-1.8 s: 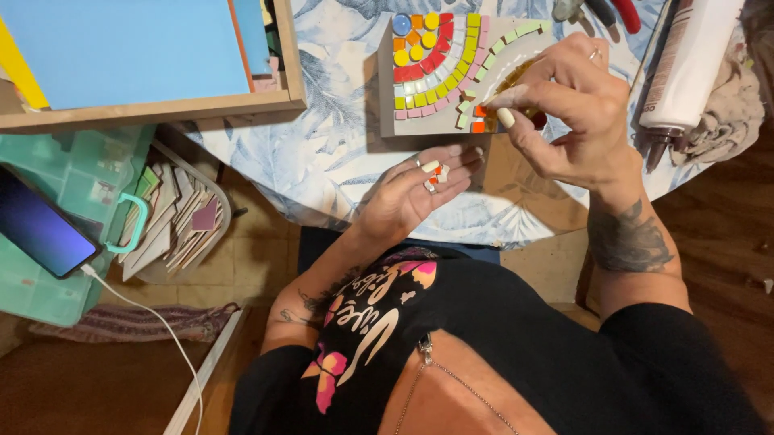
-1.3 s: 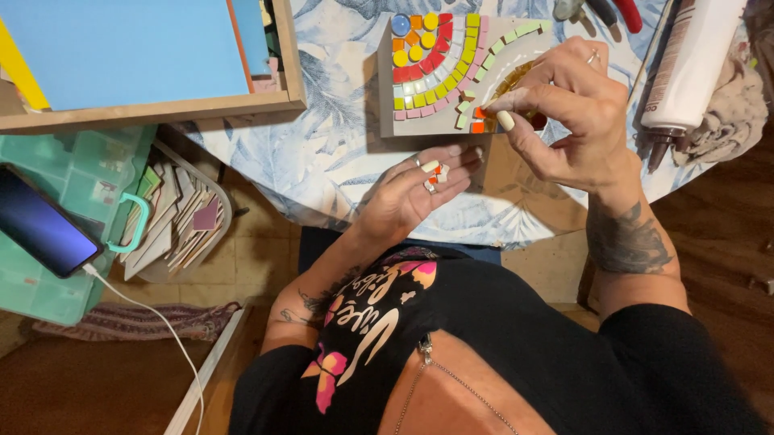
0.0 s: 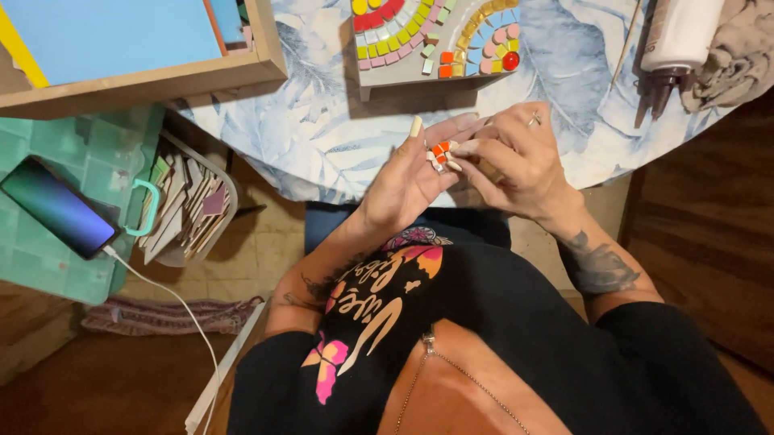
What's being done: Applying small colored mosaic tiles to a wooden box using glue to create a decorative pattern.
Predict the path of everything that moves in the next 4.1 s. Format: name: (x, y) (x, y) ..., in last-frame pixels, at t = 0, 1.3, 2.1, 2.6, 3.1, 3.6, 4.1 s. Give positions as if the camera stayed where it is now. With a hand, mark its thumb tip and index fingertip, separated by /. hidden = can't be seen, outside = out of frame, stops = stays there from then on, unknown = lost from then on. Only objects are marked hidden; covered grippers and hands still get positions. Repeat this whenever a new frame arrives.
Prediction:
handful of small orange and white tiles: (439, 156) (439, 140) (427, 142) stops
small orange square tile: hidden (485, 58) (447, 44) stops
left hand: (412, 127)/(472, 117) (431, 124)/(467, 106) (422, 136)/(443, 116) (422, 137)/(444, 114) (424, 135)/(450, 111) stops
right hand: (456, 157)/(463, 152) (493, 52)/(496, 54) (446, 35)/(458, 31) (466, 29)/(453, 28) (471, 35)/(460, 30) (471, 41)/(465, 39) (472, 43)/(465, 38)

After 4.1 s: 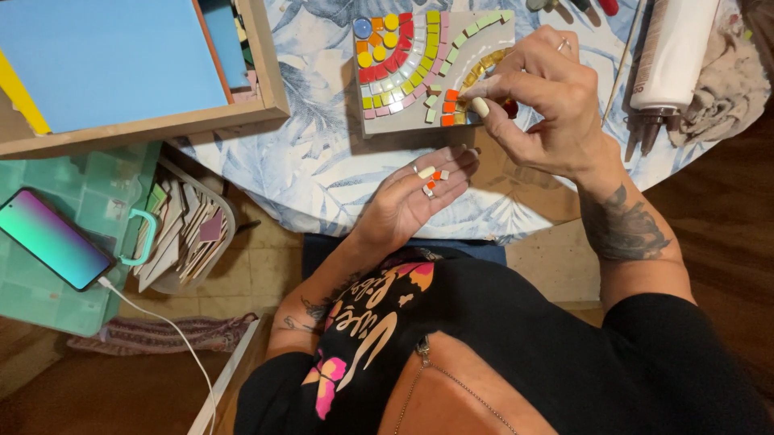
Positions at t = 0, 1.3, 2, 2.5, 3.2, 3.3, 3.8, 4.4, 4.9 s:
handful of small orange and white tiles: (434, 181) (432, 181) (431, 181) (430, 181) (435, 191) (437, 194) (454, 209) (448, 195) (446, 195)
left hand: (431, 174)/(457, 151) (427, 176)/(454, 152) (427, 176)/(450, 152) (426, 178)/(450, 152) (425, 180)/(457, 161) (413, 175)/(465, 164) (419, 177)/(483, 167) (428, 166)/(478, 158) (427, 166)/(473, 157)
right hand: (478, 99)/(470, 93) (472, 106)/(462, 103) (469, 104)/(463, 99) (469, 104)/(461, 100) (505, 120)/(493, 111) (507, 150)/(496, 142) (480, 203)/(483, 202) (487, 179)/(492, 176) (487, 175)/(495, 172)

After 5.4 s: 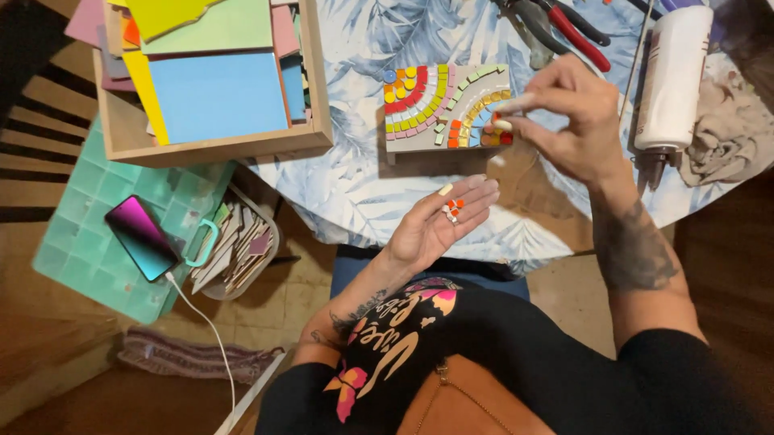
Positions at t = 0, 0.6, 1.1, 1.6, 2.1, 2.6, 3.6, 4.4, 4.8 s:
small orange square tile: (496, 116) (471, 114) (461, 115) stops
small orange square tile: hidden hidden hidden hidden hidden hidden hidden (470, 202) (487, 188)
left hand: (448, 190)/(483, 179) (443, 187)/(471, 172) (441, 187)/(470, 169) (442, 185)/(471, 170) (443, 186)/(471, 171) (444, 187)/(472, 172) (444, 188)/(471, 173) (425, 176)/(493, 175) (435, 184)/(489, 180)
right hand: (500, 123)/(505, 106) (478, 111)/(472, 98) (468, 110)/(455, 104) (468, 111)/(455, 105) (469, 112)/(455, 106) (466, 114)/(468, 104) (462, 112)/(466, 103) (476, 203)/(481, 195) (493, 186)/(504, 181)

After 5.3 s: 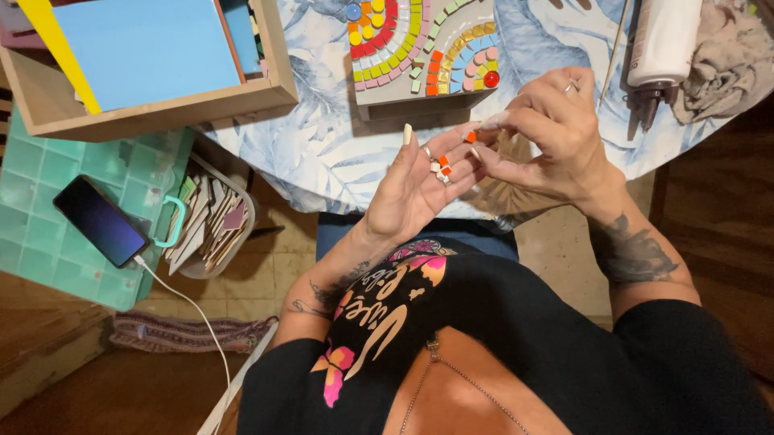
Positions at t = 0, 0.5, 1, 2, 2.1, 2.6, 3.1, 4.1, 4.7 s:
handful of small orange and white tiles: (441, 168) (436, 166) (434, 154) (433, 148) (432, 148) (433, 149) (450, 164) (449, 170) (440, 159)
small orange square tile: (472, 137) (483, 100) (451, 37) (445, 43) stops
small orange square tile: hidden hidden hidden hidden hidden hidden hidden (481, 82) (451, 30)
left hand: (412, 139)/(475, 128) (412, 137)/(473, 126) (423, 129)/(468, 119) (427, 127)/(468, 117) (427, 127)/(468, 116) (428, 128)/(471, 117) (431, 140)/(486, 125) (439, 147)/(482, 134) (434, 129)/(475, 123)
right hand: (474, 141)/(501, 131) (489, 92)/(496, 92) (454, 38)/(455, 23) (458, 43)/(448, 20) (458, 42)/(448, 21) (468, 43)/(453, 20) (504, 134)/(505, 127) (488, 81)/(489, 74) (464, 33)/(459, 18)

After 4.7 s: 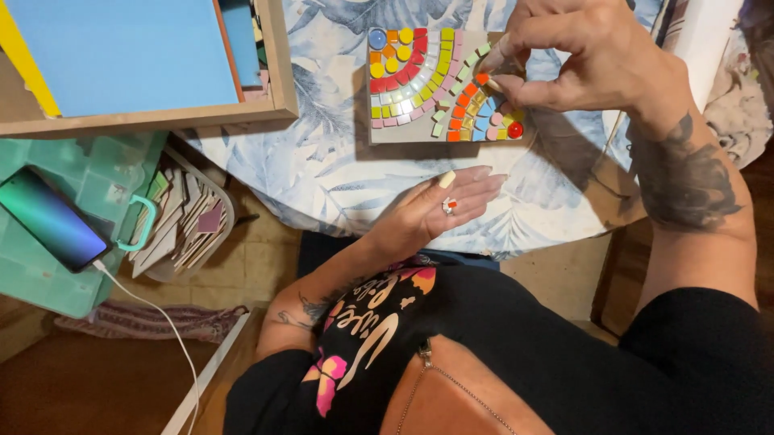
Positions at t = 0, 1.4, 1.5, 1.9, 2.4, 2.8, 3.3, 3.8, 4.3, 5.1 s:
handful of small orange and white tiles: (450, 205) (450, 205) (450, 205) (448, 205) (455, 210) (472, 221) (480, 235) (473, 224) (468, 225) (464, 216)
small orange square tile: hidden hidden hidden hidden hidden (476, 218) (482, 229) (477, 220) (480, 217) (524, 121)
left hand: (450, 177)/(489, 170) (449, 179)/(488, 171) (451, 184)/(488, 172) (450, 186)/(485, 172) (452, 188)/(495, 176) (438, 178)/(511, 178) (447, 191)/(523, 187) (444, 182)/(515, 179) (441, 187)/(509, 182) (455, 186)/(503, 180)
right hand: (495, 83)/(492, 67) (494, 84)/(497, 68) (494, 87)/(496, 69) (493, 86)/(491, 67) (532, 112)/(529, 86) (507, 226)/(514, 209) (488, 231)/(500, 220) (488, 227)/(498, 211) (505, 200)/(516, 195) (529, 120)/(539, 112)

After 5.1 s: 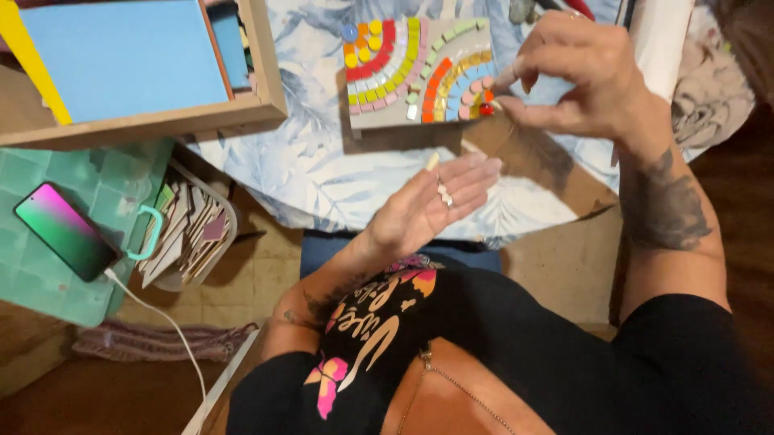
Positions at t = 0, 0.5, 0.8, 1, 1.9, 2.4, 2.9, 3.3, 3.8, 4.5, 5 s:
handful of small orange and white tiles: (445, 195) (436, 179) (437, 179) (436, 179) (437, 179) (440, 179) (456, 191) (456, 202) (454, 194) (448, 185) (445, 173)
small orange square tile: (490, 97) (458, 52) stops
small orange square tile: hidden hidden hidden hidden hidden hidden hidden (484, 166) (485, 154) (486, 49) (469, 45)
left hand: (432, 164)/(480, 158) (433, 154)/(475, 145) (436, 150)/(477, 144) (436, 150)/(476, 144) (435, 153)/(475, 145) (437, 155)/(479, 144) (438, 164)/(492, 150) (429, 162)/(489, 153) (418, 153)/(485, 146) (451, 158)/(485, 147) (442, 172)/(480, 141)
right hand: (494, 95)/(501, 86) (471, 57)/(466, 39) (471, 61)/(465, 40) (470, 60)/(463, 40) (470, 62)/(463, 39) (512, 83)/(505, 64) (461, 190)/(481, 191) (486, 169)/(498, 173) (488, 158)/(500, 151) (490, 54)/(494, 42) (480, 49)/(482, 34)

